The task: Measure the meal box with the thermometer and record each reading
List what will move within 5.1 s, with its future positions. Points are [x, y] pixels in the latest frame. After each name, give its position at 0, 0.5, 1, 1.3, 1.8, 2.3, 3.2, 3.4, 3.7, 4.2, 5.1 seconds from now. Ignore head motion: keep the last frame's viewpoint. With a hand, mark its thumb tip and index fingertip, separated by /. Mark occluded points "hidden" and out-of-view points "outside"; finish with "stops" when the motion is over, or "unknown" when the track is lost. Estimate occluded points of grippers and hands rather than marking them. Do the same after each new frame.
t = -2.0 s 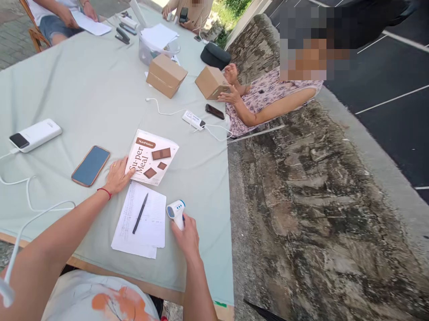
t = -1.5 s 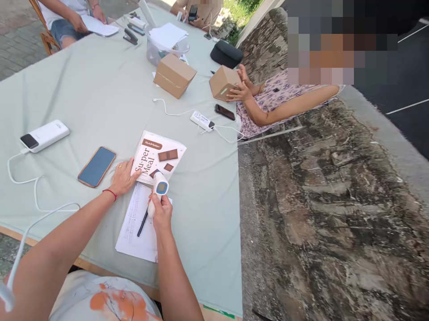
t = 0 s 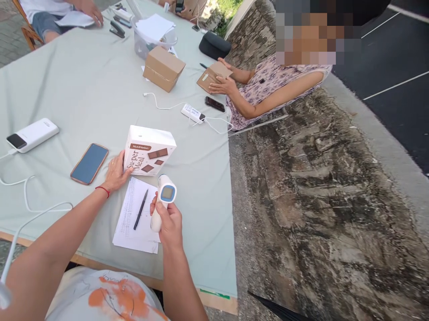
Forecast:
white Super Meal box: [149, 152] [153, 157] [155, 158] [155, 158] [155, 158] [155, 158] [155, 158] [155, 158] [155, 158] [155, 158] [155, 153]
white and blue infrared thermometer: [163, 199] [174, 201] [175, 207] stops
black pen: [141, 210] [141, 210] [141, 202] [163, 192] [155, 192] [153, 190] [154, 191] [154, 191] [154, 191] [154, 192] [136, 210]
left hand: [133, 168]/[125, 150] [136, 177]/[129, 151] [135, 181]/[130, 153] [135, 181]/[130, 152] [135, 182]/[131, 152] [135, 182]/[131, 153] [135, 182]/[130, 153] [135, 182]/[131, 152] [135, 182]/[131, 153] [135, 182]/[131, 153] [135, 170]/[128, 153]
right hand: [157, 200]/[153, 202] [168, 204]/[177, 199] [148, 196]/[144, 189] [150, 190]/[147, 186] [143, 186]/[143, 187] [142, 185]/[141, 187] [142, 185]/[142, 187] [143, 185]/[142, 187] [143, 185]/[143, 187] [144, 186]/[143, 187] [150, 206]/[140, 196]

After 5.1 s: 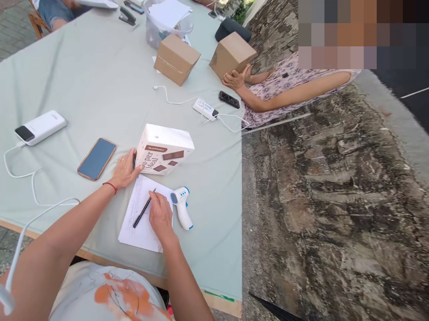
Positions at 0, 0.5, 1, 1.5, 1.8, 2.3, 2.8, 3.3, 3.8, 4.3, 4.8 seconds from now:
white and blue infrared thermometer: [182, 206] [179, 197] [160, 178] [159, 178] [159, 179] [164, 188] [177, 197] [185, 201] [186, 209] stops
black pen: [144, 209] [141, 213] [141, 213] [141, 213] [141, 213] [141, 213] [141, 213] [141, 213] [135, 212] [171, 194] [164, 189]
left hand: [142, 166]/[135, 148] [137, 159]/[134, 151] [137, 160]/[135, 151] [137, 160]/[134, 150] [137, 160]/[133, 150] [138, 161]/[134, 151] [139, 161]/[134, 150] [142, 167]/[136, 150] [139, 174]/[137, 151] stops
right hand: [156, 204]/[147, 193] [172, 202]/[178, 198] [156, 181]/[151, 179] [154, 181]/[151, 181] [154, 183]/[151, 181] [157, 189]/[155, 189] [169, 200]/[166, 196] [179, 204]/[189, 201] [147, 201]/[140, 199] [154, 188]/[155, 188] [151, 183]/[150, 184]

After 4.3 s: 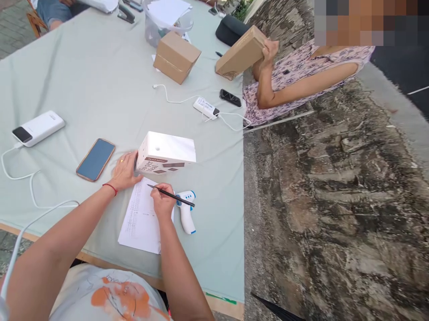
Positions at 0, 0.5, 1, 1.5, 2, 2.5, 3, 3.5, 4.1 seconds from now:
white Super Meal box: [166, 153] [166, 153] [166, 153] [166, 153] [166, 153] [166, 153] [166, 153] [164, 149] [159, 146]
black pen: [172, 195] [163, 189] [163, 189] [163, 189] [163, 190] [163, 190] [162, 190] [163, 204] [136, 211]
left hand: [140, 176]/[139, 152] [140, 177]/[138, 152] [140, 178]/[138, 151] [140, 177]/[138, 151] [140, 177]/[138, 152] [140, 177]/[138, 151] [140, 177]/[137, 152] [141, 167]/[136, 151] [138, 162]/[135, 151]
right hand: [154, 189]/[155, 189] [151, 183]/[150, 185] [150, 184]/[149, 185] [151, 184]/[150, 185] [151, 184]/[150, 185] [151, 184]/[150, 185] [152, 184]/[151, 185] [158, 193]/[152, 186] [181, 207]/[187, 202]

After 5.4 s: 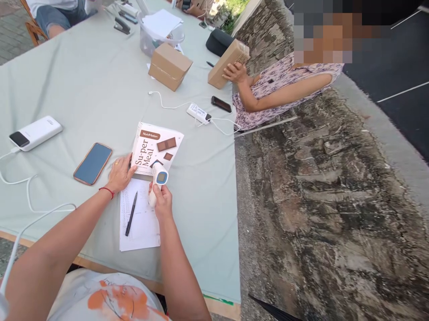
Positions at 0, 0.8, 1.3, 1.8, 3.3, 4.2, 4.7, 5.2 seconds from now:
white Super Meal box: [156, 151] [156, 150] [157, 158] [160, 159] [161, 159] [164, 157] stops
white and blue infrared thermometer: [158, 181] [171, 196] [182, 202] [185, 209] stops
black pen: [131, 214] [131, 214] [131, 214] [124, 215] [150, 208] [159, 194] stops
left hand: [136, 166]/[132, 155] [137, 166]/[132, 155] [135, 173]/[134, 155] [136, 172]/[133, 155] [137, 180]/[137, 162] [136, 184]/[139, 165] stops
right hand: [153, 184]/[151, 185] [164, 199]/[160, 198] [178, 207]/[188, 202] [136, 209]/[132, 208] [146, 199]/[146, 192] [145, 189]/[145, 189] stops

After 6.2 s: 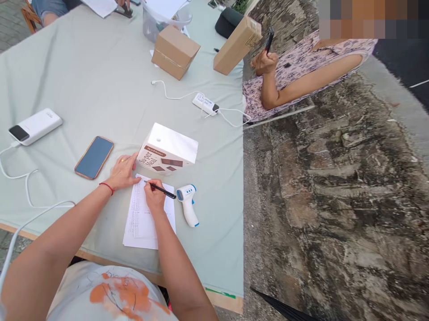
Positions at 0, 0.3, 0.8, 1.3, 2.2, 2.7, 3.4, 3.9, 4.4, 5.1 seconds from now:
white Super Meal box: [167, 151] [167, 151] [167, 151] [167, 151] [161, 151] stops
white and blue infrared thermometer: [188, 203] [188, 203] [188, 203] [188, 203] [188, 203] [186, 195] [160, 179] [160, 179] [166, 190] [184, 191]
black pen: [161, 189] [162, 189] [162, 189] [179, 206] [166, 198] [144, 210] stops
left hand: [138, 178]/[141, 159] [138, 178]/[141, 158] [138, 178]/[141, 159] [137, 177]/[141, 158] [140, 163]/[136, 151] [141, 163]/[135, 150] [140, 163]/[136, 150] [144, 166]/[136, 151] [145, 171]/[136, 149] [142, 169]/[136, 146]
right hand: [148, 184]/[147, 184] [148, 184]/[148, 185] [149, 184]/[149, 184] [177, 186]/[177, 185] [162, 186]/[170, 181] [181, 200]/[191, 194] [151, 182]/[150, 183] [151, 181]/[151, 180] [160, 191]/[157, 192] [176, 196]/[183, 192]

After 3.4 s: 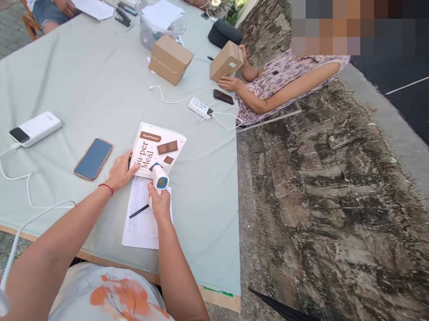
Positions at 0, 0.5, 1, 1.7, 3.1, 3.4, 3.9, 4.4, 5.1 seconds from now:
white and blue infrared thermometer: [158, 180] [159, 179] [165, 190] [182, 191] [184, 202] stops
black pen: [140, 210] [140, 210] [140, 210] [140, 210] [158, 193] stops
left hand: [139, 164]/[134, 152] [143, 167]/[135, 153] [144, 172]/[134, 151] [141, 171]/[134, 149] [139, 180]/[135, 149] stops
right hand: [149, 183]/[148, 184] [149, 182]/[150, 181] [159, 191]/[156, 193] [175, 197]/[181, 193] [146, 186]/[144, 187] stops

